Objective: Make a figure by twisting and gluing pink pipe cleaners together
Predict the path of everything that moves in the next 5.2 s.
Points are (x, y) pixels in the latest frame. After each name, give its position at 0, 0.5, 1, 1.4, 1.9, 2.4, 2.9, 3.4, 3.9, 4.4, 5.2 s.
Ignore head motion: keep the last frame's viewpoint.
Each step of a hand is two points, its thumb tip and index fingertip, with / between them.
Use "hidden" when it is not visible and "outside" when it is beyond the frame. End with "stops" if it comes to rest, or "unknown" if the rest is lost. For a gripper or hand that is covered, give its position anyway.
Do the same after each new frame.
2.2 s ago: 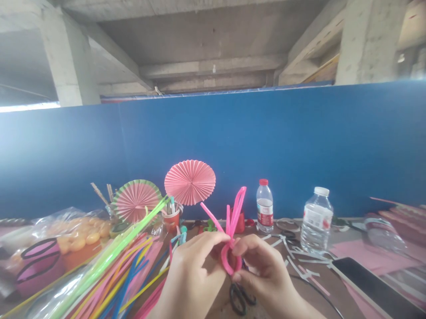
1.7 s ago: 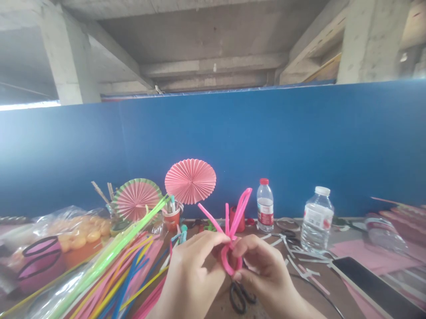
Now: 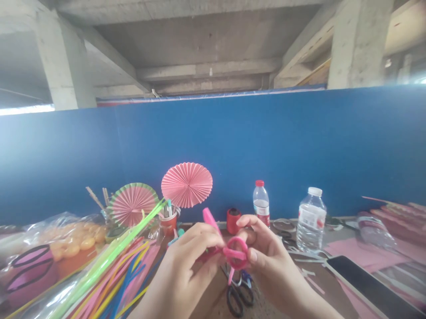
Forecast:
pink pipe cleaner figure: (232, 251) (225, 258) (222, 264) (225, 261) (227, 255) (223, 246) (233, 254) (230, 254) (231, 255) (234, 257) (221, 248)
left hand: (221, 251)/(229, 256) (225, 267)/(228, 252) (218, 270)/(233, 251) (219, 264)/(232, 248) (223, 259)/(234, 242) (225, 255)/(225, 229) (231, 265)/(237, 239) (225, 258)/(235, 244) (229, 262)/(239, 246) (233, 263)/(239, 248) (223, 240)/(223, 235)
right hand: (252, 252)/(241, 225) (233, 253)/(236, 236) (232, 261)/(238, 258) (231, 258)/(230, 257) (230, 252)/(233, 247) (246, 234)/(241, 233) (247, 247)/(237, 252) (244, 251)/(235, 251) (243, 250)/(234, 246) (242, 253)/(237, 243) (237, 265)/(234, 265)

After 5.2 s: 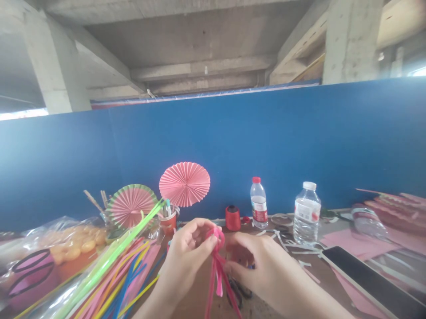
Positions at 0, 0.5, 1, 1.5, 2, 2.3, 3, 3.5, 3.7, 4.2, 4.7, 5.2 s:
pink pipe cleaner figure: (217, 244) (223, 246) (222, 246) (221, 242) (203, 223) (201, 223) (219, 288) (216, 282) (217, 281) (216, 283) (213, 281) (214, 280)
blue hot glue gun: (246, 262) (246, 262) (246, 262) (246, 262) (246, 262) (246, 262) (246, 262) (259, 234) (260, 232) (264, 235) (250, 248) (262, 247)
left hand: (218, 235)/(219, 231) (220, 245)/(227, 239) (218, 242)/(225, 230) (224, 246)/(225, 227) (203, 227)/(203, 214) (197, 232)/(202, 222) (211, 294)/(224, 278) (210, 288)/(218, 271) (211, 289)/(218, 270) (211, 291)/(219, 272) (209, 289)/(212, 273) (207, 290)/(212, 279)
right hand: (233, 259)/(230, 259) (228, 240)/(229, 250) (228, 236)/(229, 246) (233, 228)/(227, 232) (248, 224)/(243, 221) (259, 216)/(253, 212) (269, 268)/(254, 253) (273, 243)/(265, 255) (266, 257)/(266, 257) (271, 256)/(267, 257) (270, 261)/(262, 244) (267, 258)/(265, 242)

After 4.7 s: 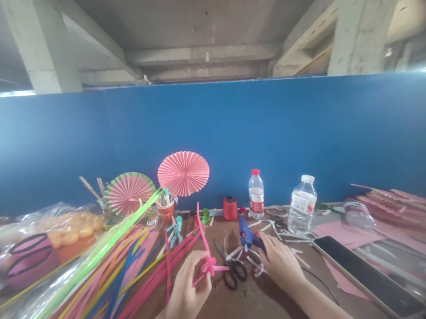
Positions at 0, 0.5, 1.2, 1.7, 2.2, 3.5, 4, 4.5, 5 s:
pink pipe cleaner figure: (210, 265) (211, 264) (227, 278) (228, 282) (228, 282) (200, 258) (210, 264) (227, 275) (229, 278)
blue hot glue gun: (248, 236) (259, 234) (259, 263) (260, 266) (259, 266) (268, 270) (266, 269) (262, 268) (262, 269)
left hand: (206, 272)/(209, 258) (204, 273)/(210, 263) (226, 300)/(231, 275) (236, 299)/(230, 279) (235, 297)/(229, 280) (191, 243)/(201, 240) (204, 264)/(209, 249) (237, 292)/(231, 269) (238, 294)/(233, 272)
right hand: (265, 248)/(258, 233) (262, 245)/(261, 230) (234, 280)/(234, 282) (236, 281)/(235, 284) (237, 280)/(235, 284) (242, 279)/(244, 274) (238, 279)/(238, 270) (234, 274)/(237, 268) (235, 275)/(236, 274)

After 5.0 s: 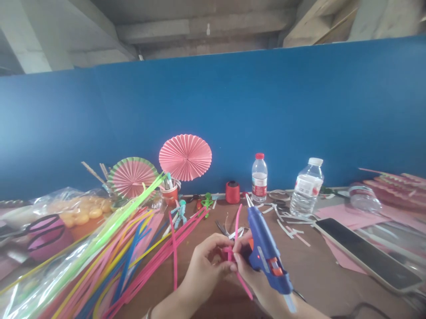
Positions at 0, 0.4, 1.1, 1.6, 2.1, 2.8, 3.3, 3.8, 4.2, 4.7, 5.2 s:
pink pipe cleaner figure: (230, 253) (230, 251) (230, 251) (235, 247) (243, 244) (238, 249) stops
blue hot glue gun: (265, 245) (267, 244) (265, 241) (266, 225) (261, 224) (260, 226) (267, 223) (267, 226) (266, 225) (266, 222) (262, 221)
left hand: (239, 267)/(235, 248) (238, 266)/(231, 247) (240, 264)/(231, 244) (224, 243)/(226, 232) (231, 250)/(233, 238) (237, 254)/(235, 244) (236, 251)/(233, 243) (234, 255)/(234, 243) (234, 255)/(235, 242) (236, 243)/(234, 240) (233, 241)/(233, 243)
right hand: (236, 251)/(237, 250) (236, 250)/(237, 249) (235, 249)/(237, 246) (240, 237)/(246, 231) (244, 234)/(245, 230) (241, 239)/(245, 233) (248, 242)/(251, 229) (247, 247)/(249, 233) (245, 246)/(247, 233) (246, 238)/(250, 227) (246, 240)/(247, 226)

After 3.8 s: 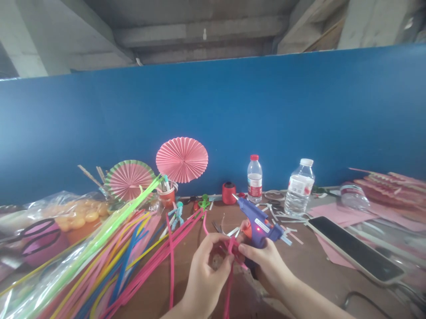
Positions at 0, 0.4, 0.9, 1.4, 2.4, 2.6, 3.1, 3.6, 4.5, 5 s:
pink pipe cleaner figure: (232, 248) (232, 248) (234, 246) (233, 246) (233, 249) (233, 250) (214, 246) (210, 244) (220, 215) (225, 210)
blue hot glue gun: (260, 224) (259, 224) (259, 221) (255, 220) (252, 221) (252, 221) (257, 220) (258, 222) (252, 188) (264, 198)
left hand: (229, 253)/(229, 241) (229, 254)/(230, 241) (231, 242)/(229, 239) (227, 240)/(228, 242) (229, 241)/(227, 241) (229, 242)/(226, 242) (216, 233)/(214, 238) (211, 231)/(209, 233) (219, 200)/(216, 203) (226, 216)/(225, 199)
right hand: (240, 245)/(243, 232) (239, 244)/(242, 232) (240, 237)/(245, 226) (240, 238)/(242, 225) (240, 242)/(238, 230) (239, 241)/(239, 230) (245, 240)/(243, 230) (242, 244)/(243, 230) (227, 202)/(233, 195) (233, 203)/(234, 206)

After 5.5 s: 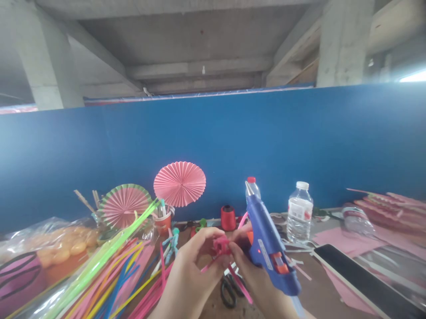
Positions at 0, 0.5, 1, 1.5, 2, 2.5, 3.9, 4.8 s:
pink pipe cleaner figure: (222, 246) (222, 248) (223, 252) (223, 251) (225, 250) (218, 242) (202, 234) (202, 233)
blue hot glue gun: (267, 241) (267, 250) (269, 253) (271, 253) (272, 251) (281, 229) (264, 235) (264, 234)
left hand: (230, 256)/(228, 239) (233, 254)/(227, 240) (236, 261)/(229, 243) (230, 260)/(228, 242) (226, 263)/(230, 243) (215, 253)/(220, 241) (202, 243)/(203, 224) (203, 242)/(203, 224)
right hand: (230, 242)/(234, 238) (226, 247)/(231, 245) (228, 247)/(232, 245) (232, 246)/(237, 244) (233, 244)/(237, 240) (250, 230)/(248, 229) (261, 246)/(273, 272) (259, 244)/(275, 269)

